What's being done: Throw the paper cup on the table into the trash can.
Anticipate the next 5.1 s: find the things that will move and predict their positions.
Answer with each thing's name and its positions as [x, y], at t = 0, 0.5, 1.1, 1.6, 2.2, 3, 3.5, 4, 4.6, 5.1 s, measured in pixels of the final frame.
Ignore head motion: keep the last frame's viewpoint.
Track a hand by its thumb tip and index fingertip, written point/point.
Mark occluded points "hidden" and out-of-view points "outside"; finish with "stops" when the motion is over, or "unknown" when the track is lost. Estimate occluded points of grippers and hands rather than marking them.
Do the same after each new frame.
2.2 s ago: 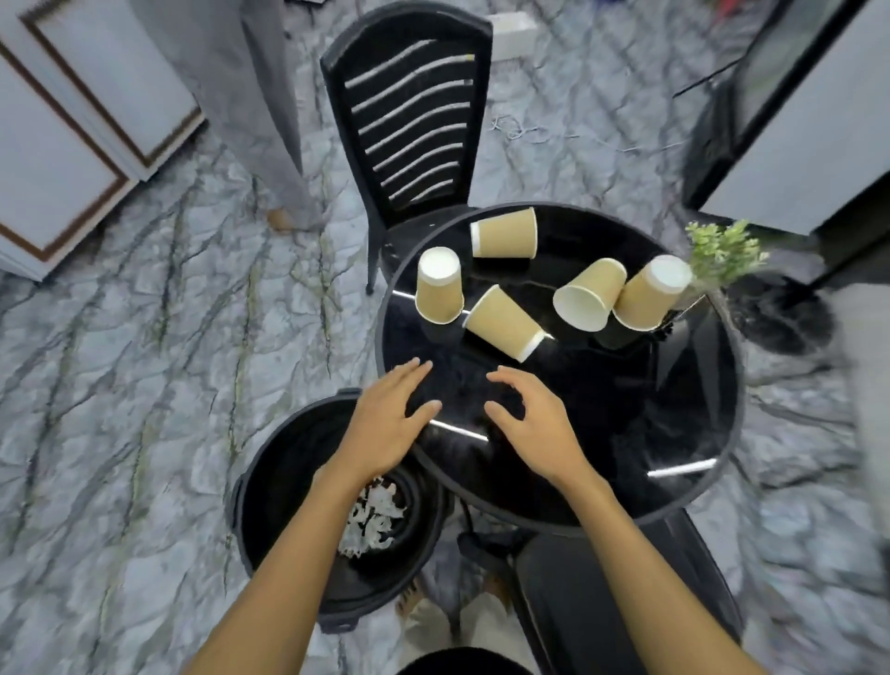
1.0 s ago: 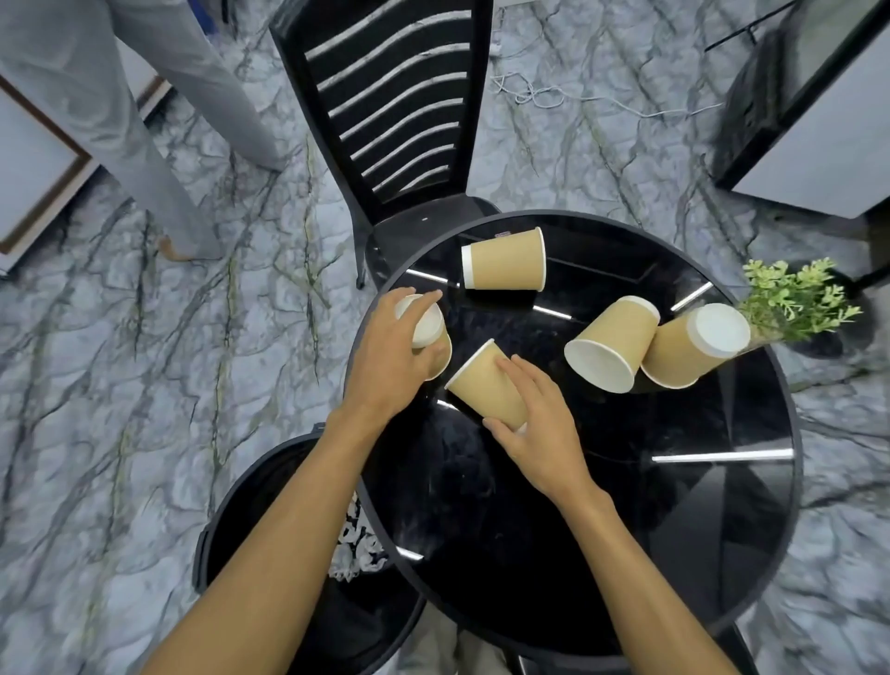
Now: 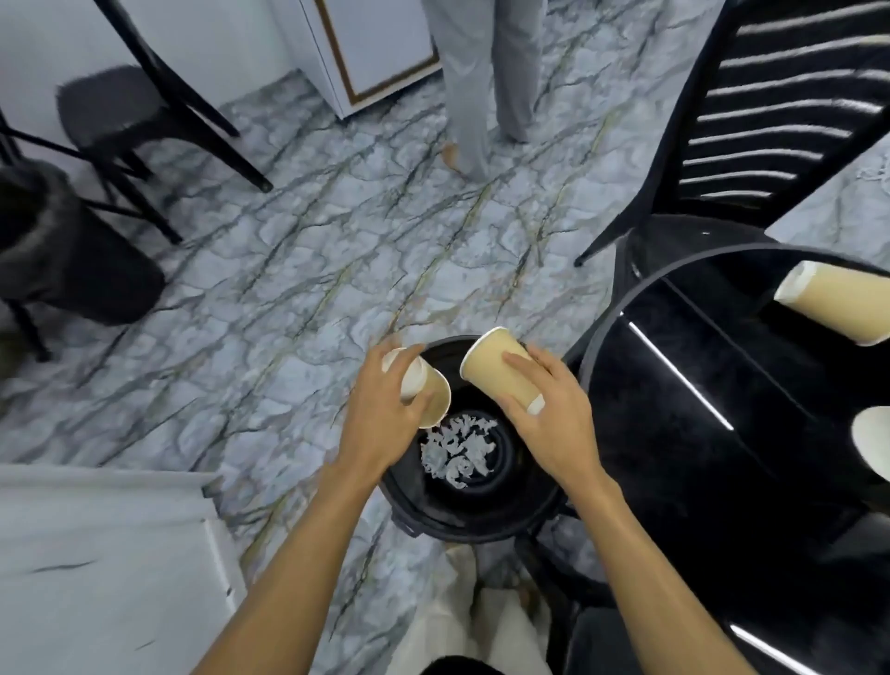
tan paper cup: [420, 385] [482, 482] stops
tan paper cup: [502, 370] [479, 418] stops
tan paper cup: [837, 301] [837, 301] [837, 301] [837, 301] [837, 301] [796, 331] [611, 369] [426, 404] [445, 463] [445, 463]
tan paper cup: [875, 440] [875, 440] [875, 440] [875, 440] [875, 440] [880, 442] [735, 405] [522, 380] [479, 446] [479, 446]
left hand: [429, 390]/[422, 348] [433, 469]/[427, 437] [466, 399]/[463, 356] [726, 432]/[743, 373] [858, 340]/[889, 289] [838, 355]/[885, 289] [675, 414]/[683, 327] [455, 423]/[416, 361] [437, 451]/[420, 419] [480, 365]/[468, 323]
right hand: [501, 396]/[505, 355] [471, 470]/[474, 457] [500, 410]/[496, 384] [839, 497]/[853, 463] outside outside [761, 426]/[768, 405] [501, 406]/[506, 379] [459, 455]/[469, 434] [496, 374]/[512, 337]

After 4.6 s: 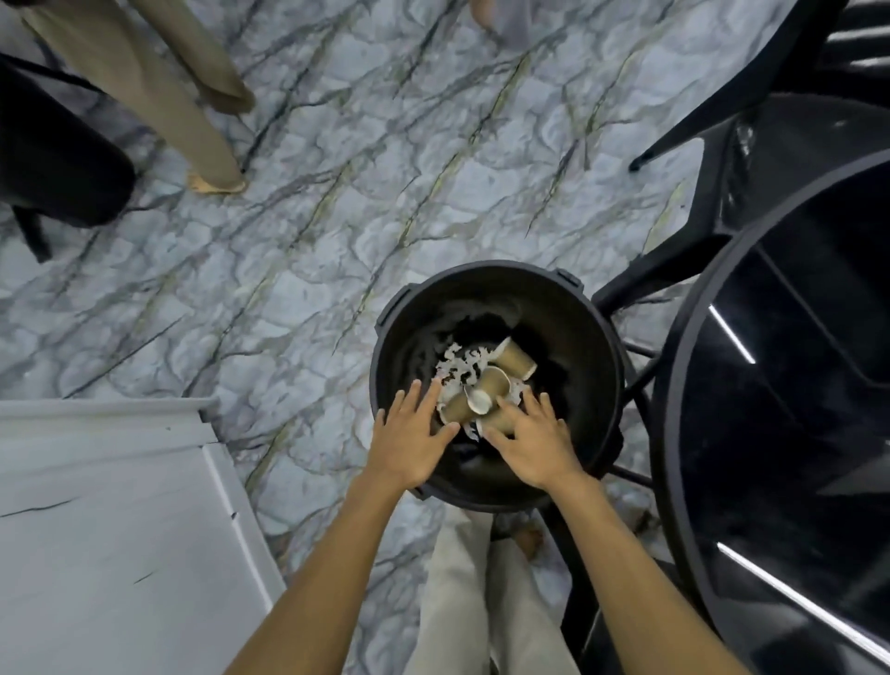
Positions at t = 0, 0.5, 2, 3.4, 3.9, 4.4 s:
tan paper cup: outside outside outside [555, 313] [455, 369] [455, 369]
left hand: [457, 417]/[436, 373] [539, 326]/[521, 254] outside [431, 358]/[418, 309] [359, 411]/[352, 371] [519, 313]/[516, 252]
right hand: [485, 424]/[498, 393] [566, 344]/[594, 283] outside [557, 318]/[598, 251] [458, 418]/[468, 382] [590, 337]/[620, 283]

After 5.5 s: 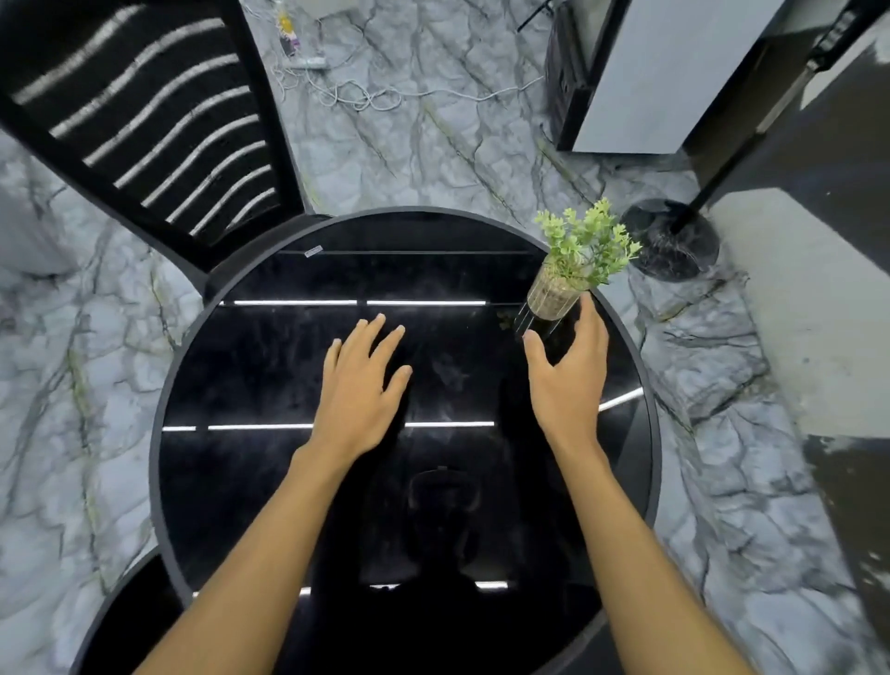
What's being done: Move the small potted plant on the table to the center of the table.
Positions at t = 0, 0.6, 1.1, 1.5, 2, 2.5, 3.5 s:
small potted green plant: [576, 262] [580, 242] [555, 259] [436, 325] [364, 391] [383, 367] [391, 365]
left hand: [403, 362]/[397, 324] [403, 359]/[397, 324] [403, 361]/[397, 327] [335, 418]/[331, 382] [309, 463]/[300, 417] [323, 447]/[315, 405] [323, 447]/[315, 405]
right hand: [532, 329]/[587, 292] [545, 277]/[611, 262] [533, 299]/[593, 268] [430, 366]/[480, 319] [369, 428]/[411, 381] [386, 408]/[431, 363] [393, 406]/[436, 360]

